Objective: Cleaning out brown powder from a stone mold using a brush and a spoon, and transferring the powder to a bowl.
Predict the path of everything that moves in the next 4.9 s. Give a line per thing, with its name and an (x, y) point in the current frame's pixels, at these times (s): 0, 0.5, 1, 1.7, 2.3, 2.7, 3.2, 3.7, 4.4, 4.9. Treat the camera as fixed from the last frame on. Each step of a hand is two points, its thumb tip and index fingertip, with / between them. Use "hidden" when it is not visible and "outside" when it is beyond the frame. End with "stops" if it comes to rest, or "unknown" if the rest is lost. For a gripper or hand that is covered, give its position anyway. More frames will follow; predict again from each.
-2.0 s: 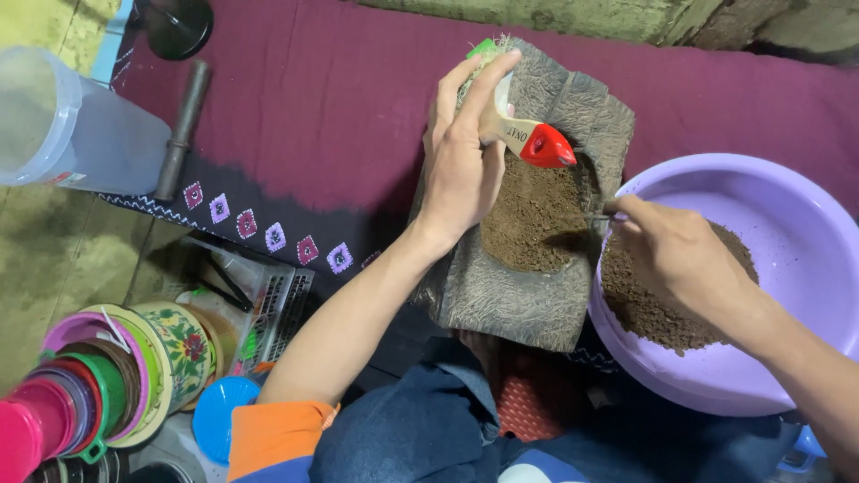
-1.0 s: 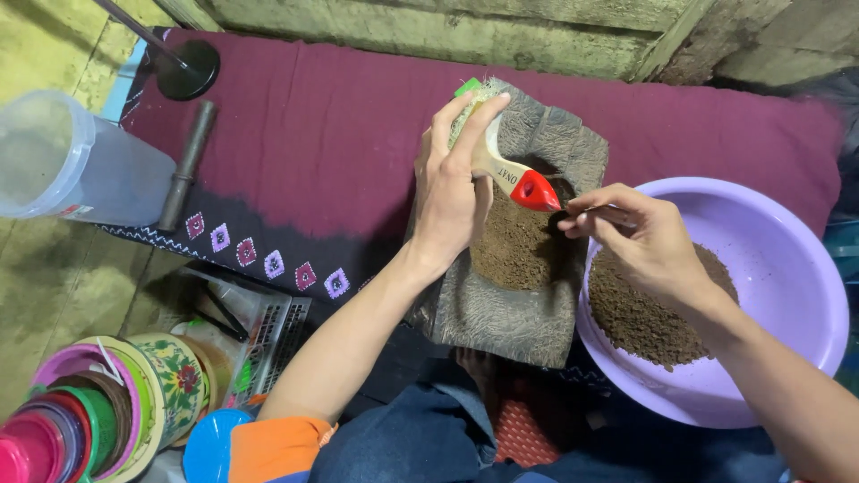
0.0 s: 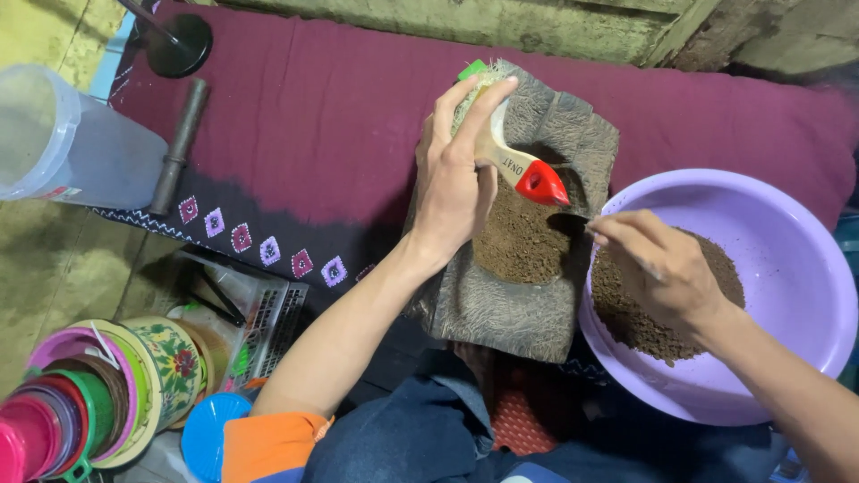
metal spoon: (611, 239) (588, 182) (593, 207) (617, 212) (795, 292) (755, 267) (618, 200) (573, 214) (593, 192) (595, 220)
left hand: (479, 161)/(511, 89) (480, 164)/(509, 89) (485, 159)/(512, 88) (492, 141)/(514, 88) (490, 155)/(502, 76) (489, 156)/(497, 84) (485, 159)/(488, 83) (489, 154)/(494, 89) stops
right hand: (608, 241)/(594, 222) (581, 188)/(578, 189) (583, 216)/(579, 215) (611, 205)/(605, 210) (797, 282)/(794, 286) (757, 259)/(766, 254) (603, 201)/(597, 191) (573, 225)/(568, 212) (587, 186)/(591, 187) (593, 213)/(587, 219)

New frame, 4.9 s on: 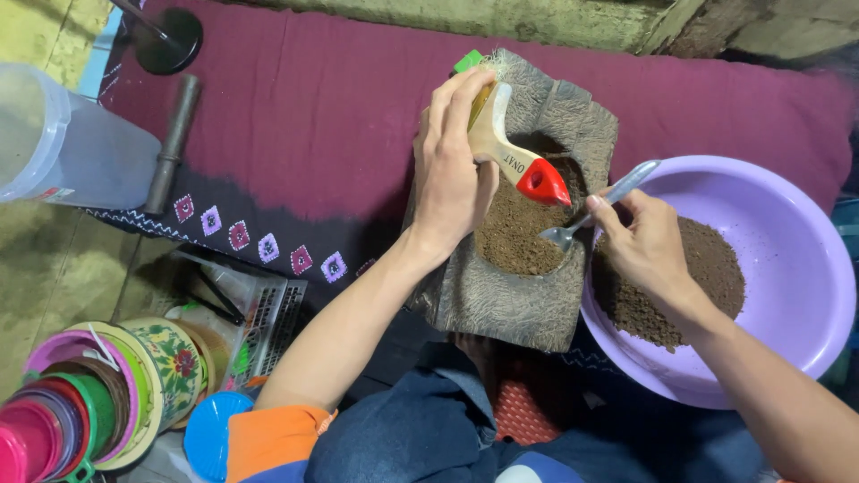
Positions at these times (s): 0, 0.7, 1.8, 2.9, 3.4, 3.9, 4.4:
metal spoon: (596, 208) (578, 231) (757, 283) (622, 212) (602, 183) (546, 198) (561, 190)
left hand: (490, 142)/(492, 74) (494, 145)/(493, 73) (509, 124)/(497, 68) (493, 137)/(493, 68) (498, 135)/(493, 71) (503, 128)/(492, 71) (499, 145)/(490, 73)
right hand: (593, 202)/(588, 208) (574, 227)/(569, 223) (756, 276)/(758, 276) (620, 210)/(619, 205) (604, 181)/(600, 171) (552, 204)/(540, 189) (576, 193)/(564, 179)

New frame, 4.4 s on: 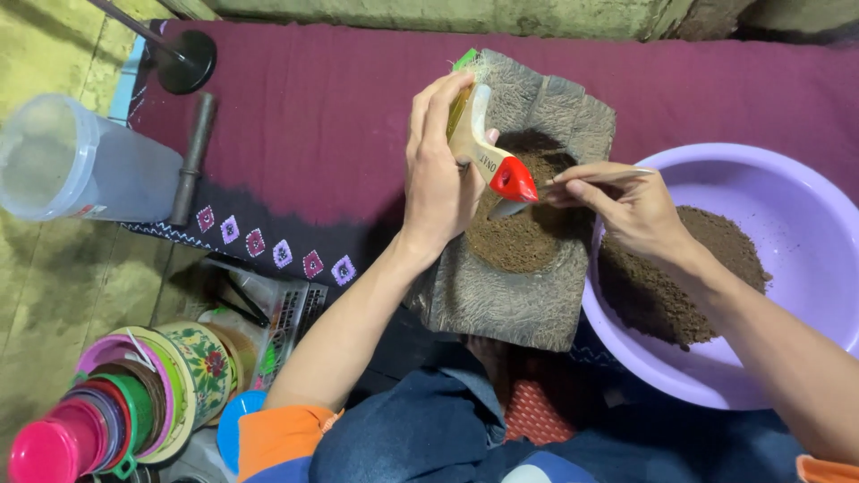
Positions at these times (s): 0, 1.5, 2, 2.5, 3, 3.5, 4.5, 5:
wooden paintbrush with red-tipped handle: (479, 150) (465, 135) (470, 137) (476, 152) (507, 206) (554, 301) (608, 213) (590, 191)
metal spoon: (557, 188) (567, 223) (574, 232) (778, 264) (706, 314) (641, 415) (620, 359) (620, 357)
left hand: (489, 146)/(473, 76) (483, 147)/(452, 92) (490, 147)/(454, 96) (465, 160)/(463, 103) (526, 181)/(516, 133) (540, 311)/(567, 290) (611, 264)/(621, 239) (601, 204)/(608, 191)
right hand: (573, 190)/(559, 177) (561, 214)/(557, 220) (573, 222)/(566, 224) (786, 254)/(777, 253) (697, 322)/(708, 313) (610, 361)/(616, 357) (612, 367)/(617, 358) (612, 373)/(619, 362)

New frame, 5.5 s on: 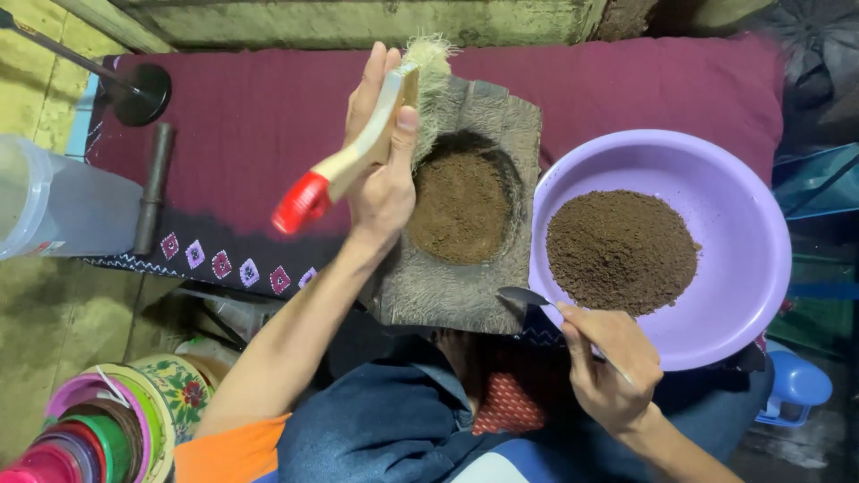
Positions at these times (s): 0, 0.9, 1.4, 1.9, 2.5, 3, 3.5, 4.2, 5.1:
wooden paintbrush with red-tipped handle: (370, 142) (413, 144) (414, 139) stops
metal spoon: (564, 318) (513, 228) (517, 226) (516, 228) (523, 180) hidden hidden (505, 156) hidden
left hand: (410, 115)/(380, 54) (422, 134)/(413, 76) (407, 152)/(411, 77) (410, 145)/(412, 81) (407, 151)/(409, 80) stops
right hand: (564, 321)/(566, 312) (512, 247)/(505, 224) (518, 246)/(511, 225) (536, 256)/(518, 243) (556, 212)/(523, 168) (497, 170)/(502, 154) (509, 181)/(510, 170) (509, 175)/(513, 162) (518, 210)/(522, 206)

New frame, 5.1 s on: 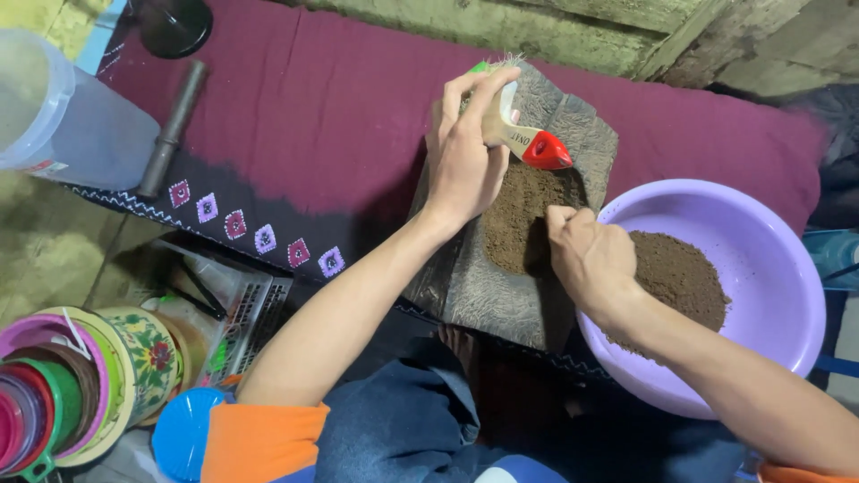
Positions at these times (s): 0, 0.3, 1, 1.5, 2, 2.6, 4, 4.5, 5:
metal spoon: hidden hidden hidden hidden hidden hidden (594, 207) (562, 189) (602, 247)
left hand: (486, 141)/(515, 77) (486, 140)/(510, 80) (492, 146)/(509, 78) (486, 147)/(508, 80) (491, 146)/(506, 78) (496, 137)/(508, 79) (496, 134)/(506, 83) (506, 123)/(510, 84) (496, 139)/(510, 82)
right hand: (570, 227)/(577, 223) (557, 182)/(561, 169) (557, 183)/(557, 173) (571, 222)/(568, 206) (558, 216)/(549, 204) (553, 217)/(544, 209) (569, 195)/(564, 172) (561, 203)/(563, 175) (561, 231)/(562, 224)

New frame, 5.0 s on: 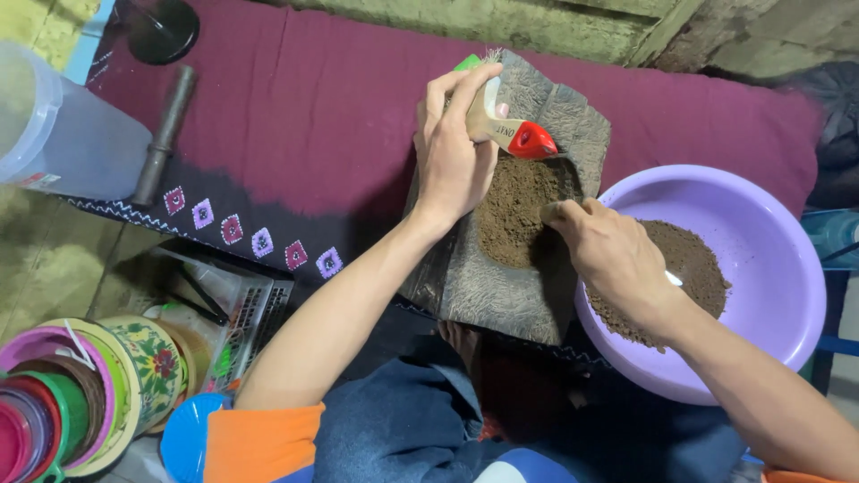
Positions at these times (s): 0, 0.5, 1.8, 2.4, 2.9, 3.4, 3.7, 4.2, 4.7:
metal spoon: (597, 236) (594, 238) (545, 168) (564, 239) (555, 218) (557, 206) (549, 224) (554, 207) (570, 207)
left hand: (485, 131)/(495, 72) (493, 121)/(493, 75) (487, 125)/(495, 73) (500, 111)/(496, 76) (487, 132)/(494, 77) (493, 128)/(498, 79) (495, 133)/(499, 76) (497, 124)/(496, 76) (502, 110)/(496, 74)
right hand: (555, 221)/(556, 214) (564, 231)/(564, 222) (545, 185)/(551, 181) (558, 246)/(568, 253) (564, 227)/(570, 234) (553, 213)/(565, 210) (556, 232)/(562, 232) (549, 215)/(562, 210) (563, 215)/(572, 210)

